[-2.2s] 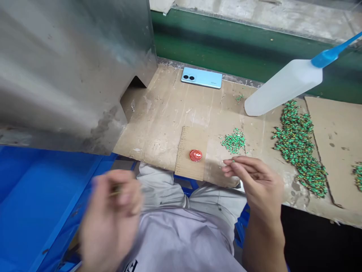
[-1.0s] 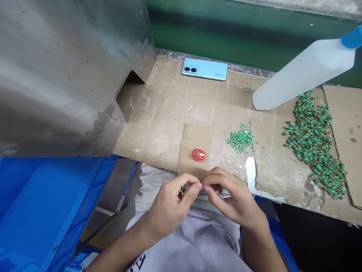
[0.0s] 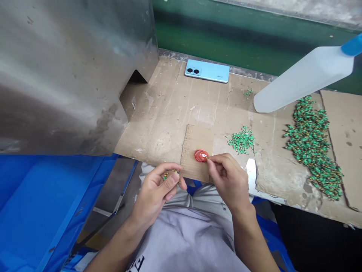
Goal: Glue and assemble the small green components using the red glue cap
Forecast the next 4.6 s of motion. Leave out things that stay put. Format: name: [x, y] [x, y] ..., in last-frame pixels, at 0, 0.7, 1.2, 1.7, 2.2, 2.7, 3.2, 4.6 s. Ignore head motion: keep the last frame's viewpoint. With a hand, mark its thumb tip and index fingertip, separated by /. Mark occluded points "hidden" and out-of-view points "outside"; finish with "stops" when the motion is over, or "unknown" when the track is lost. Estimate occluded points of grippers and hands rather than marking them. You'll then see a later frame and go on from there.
bunch of green and gold components: [165, 177] [155, 169] [162, 177] [169, 185] [172, 186] [173, 191] [173, 194] [177, 200]
tiny green piece: [206, 157] hidden hidden [200, 179] [201, 186] [197, 198] [194, 198] [194, 207]
green and gold component: hidden hidden [169, 171] [185, 184] [189, 188] [193, 196] [191, 198] [192, 207]
left hand: [170, 171]/[168, 170] [157, 166]/[154, 166] [158, 166]/[161, 169] [182, 186]/[178, 182] [185, 189]/[180, 187] [188, 199]/[183, 191] [187, 202]/[182, 196] [192, 217]/[180, 207]
right hand: [198, 159]/[195, 162] [174, 174]/[173, 178] [182, 174]/[179, 178] [189, 180]/[188, 183] [191, 186]/[190, 189] [187, 196]/[185, 201] [184, 196]/[183, 202] [182, 203]/[183, 209]

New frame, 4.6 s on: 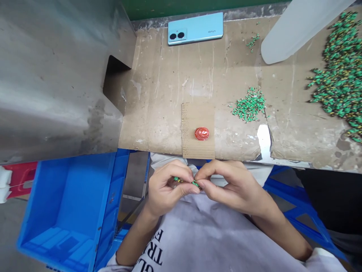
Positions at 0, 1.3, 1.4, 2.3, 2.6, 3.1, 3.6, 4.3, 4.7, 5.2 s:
tiny green piece: [196, 184] [197, 189] [197, 189] [199, 191] [198, 191] [197, 190] [196, 190] [199, 180] stops
green and gold component: [195, 184] [198, 192] [198, 192] [196, 191] [195, 191] [195, 190] [193, 190] [197, 180] stops
left hand: [194, 193]/[182, 185] [198, 200]/[183, 190] [198, 201]/[183, 191] [196, 206]/[179, 190] [196, 204]/[177, 189] [195, 204]/[179, 188] [194, 211]/[177, 190] [194, 188]/[189, 177] [182, 182]/[190, 180] [181, 180]/[188, 180]
right hand: [185, 181]/[186, 186] [187, 185]/[191, 194] [187, 186]/[190, 194] [187, 194]/[179, 195] [187, 192]/[180, 194] [186, 191]/[180, 193] [185, 191]/[182, 192] [193, 187]/[185, 188] [198, 187]/[185, 191] [198, 187]/[186, 189]

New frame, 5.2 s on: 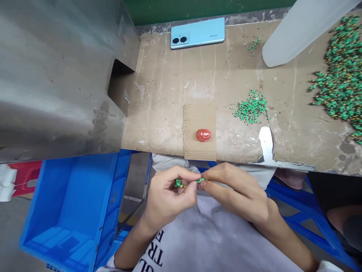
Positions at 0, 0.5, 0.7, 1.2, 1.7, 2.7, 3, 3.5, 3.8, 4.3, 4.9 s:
bunch of green and gold components: [179, 184] [182, 180] [184, 182] [182, 183] [183, 183] [191, 179] [191, 175] [172, 153] [176, 166] [183, 168] [191, 171]
tiny green piece: [203, 180] [200, 179] [205, 178] [203, 177] [201, 180] [205, 186] [205, 183] [285, 111] hidden hidden hidden
green and gold component: [200, 181] [198, 179] [201, 178] [201, 178] [199, 180] [202, 186] [203, 182] [282, 111] hidden hidden hidden
left hand: [182, 181]/[189, 181] [185, 180]/[186, 183] [189, 179]/[192, 174] [187, 180]/[193, 180] [186, 181]/[189, 183] [201, 188]/[176, 185] [196, 179]/[177, 177] [170, 152]/[167, 147] [167, 151]/[173, 147] [184, 164]/[191, 168] [200, 173]/[197, 180]
right hand: [200, 189]/[188, 190] [196, 185]/[184, 187] [198, 183]/[190, 188] [198, 180]/[188, 185] [196, 184]/[187, 189] [195, 188]/[196, 190] [195, 184]/[195, 186] [268, 113]/[271, 113] [309, 112]/[315, 106] [253, 125]/[251, 128] [201, 172]/[195, 177]

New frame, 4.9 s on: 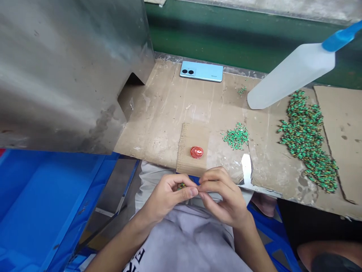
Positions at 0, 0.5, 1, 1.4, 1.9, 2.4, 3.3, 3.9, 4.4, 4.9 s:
bunch of green and gold components: [182, 186] [174, 181] [173, 167] hidden hidden hidden hidden [153, 177] [156, 176] [156, 175]
tiny green piece: [199, 187] [194, 179] [202, 165] [203, 152] [202, 153] [200, 154] [199, 155] [199, 155] [194, 162] hidden
green and gold component: hidden hidden hidden hidden [175, 169] [181, 176] hidden hidden hidden hidden
left hand: [190, 188]/[186, 195] [181, 179]/[182, 185] [170, 167]/[172, 162] [168, 169]/[170, 168] [167, 169]/[171, 168] [167, 169]/[172, 172] [162, 163]/[166, 166] [154, 163]/[159, 164] [159, 163]/[163, 163] [158, 162]/[164, 163]
right hand: [190, 188]/[186, 192] [186, 180]/[182, 182] [193, 164]/[192, 171] [195, 154]/[193, 158] [194, 154]/[192, 158] [192, 156]/[191, 160] [191, 157]/[190, 161] [191, 157]/[190, 162] [186, 163]/[183, 168] [170, 172]/[169, 176]

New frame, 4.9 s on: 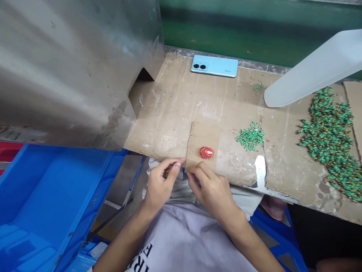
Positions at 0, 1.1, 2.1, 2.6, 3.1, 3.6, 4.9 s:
bunch of green and gold components: [166, 174] [177, 186] [173, 190] [175, 192] [177, 191] [177, 190] [179, 198]
tiny green piece: hidden [205, 180] [202, 189] [202, 193] [201, 195] [203, 195] [205, 194]
green and gold component: hidden [196, 183] [201, 192] [203, 196] [202, 198] [200, 195] [203, 195]
left hand: [168, 161]/[173, 162] [185, 184]/[184, 178] [192, 189]/[190, 188] [190, 189]/[190, 192] [189, 188]/[188, 193] [189, 188]/[189, 191] [189, 193]/[194, 192]
right hand: [179, 170]/[177, 175] [195, 177]/[195, 185] [189, 183]/[189, 190] [188, 189]/[192, 195] [189, 190]/[191, 198] [191, 192]/[188, 196] [201, 196]/[192, 200]

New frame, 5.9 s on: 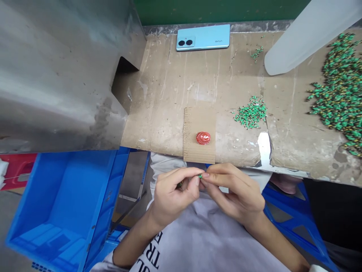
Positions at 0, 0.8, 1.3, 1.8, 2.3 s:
bunch of green and gold components: hidden [179, 182] [177, 170] [176, 160] hidden
tiny green piece: [201, 176] [205, 185] [206, 187] hidden hidden
green and gold component: [200, 177] [202, 184] [204, 187] hidden hidden
left hand: [186, 176]/[194, 175] [197, 187]/[172, 183] [191, 185]/[166, 189] [173, 160]/[167, 155] [170, 161]/[168, 163]
right hand: [195, 179]/[190, 181] [194, 185]/[191, 185] [193, 188]/[191, 189] [300, 121]/[309, 116] [253, 118]/[248, 123]

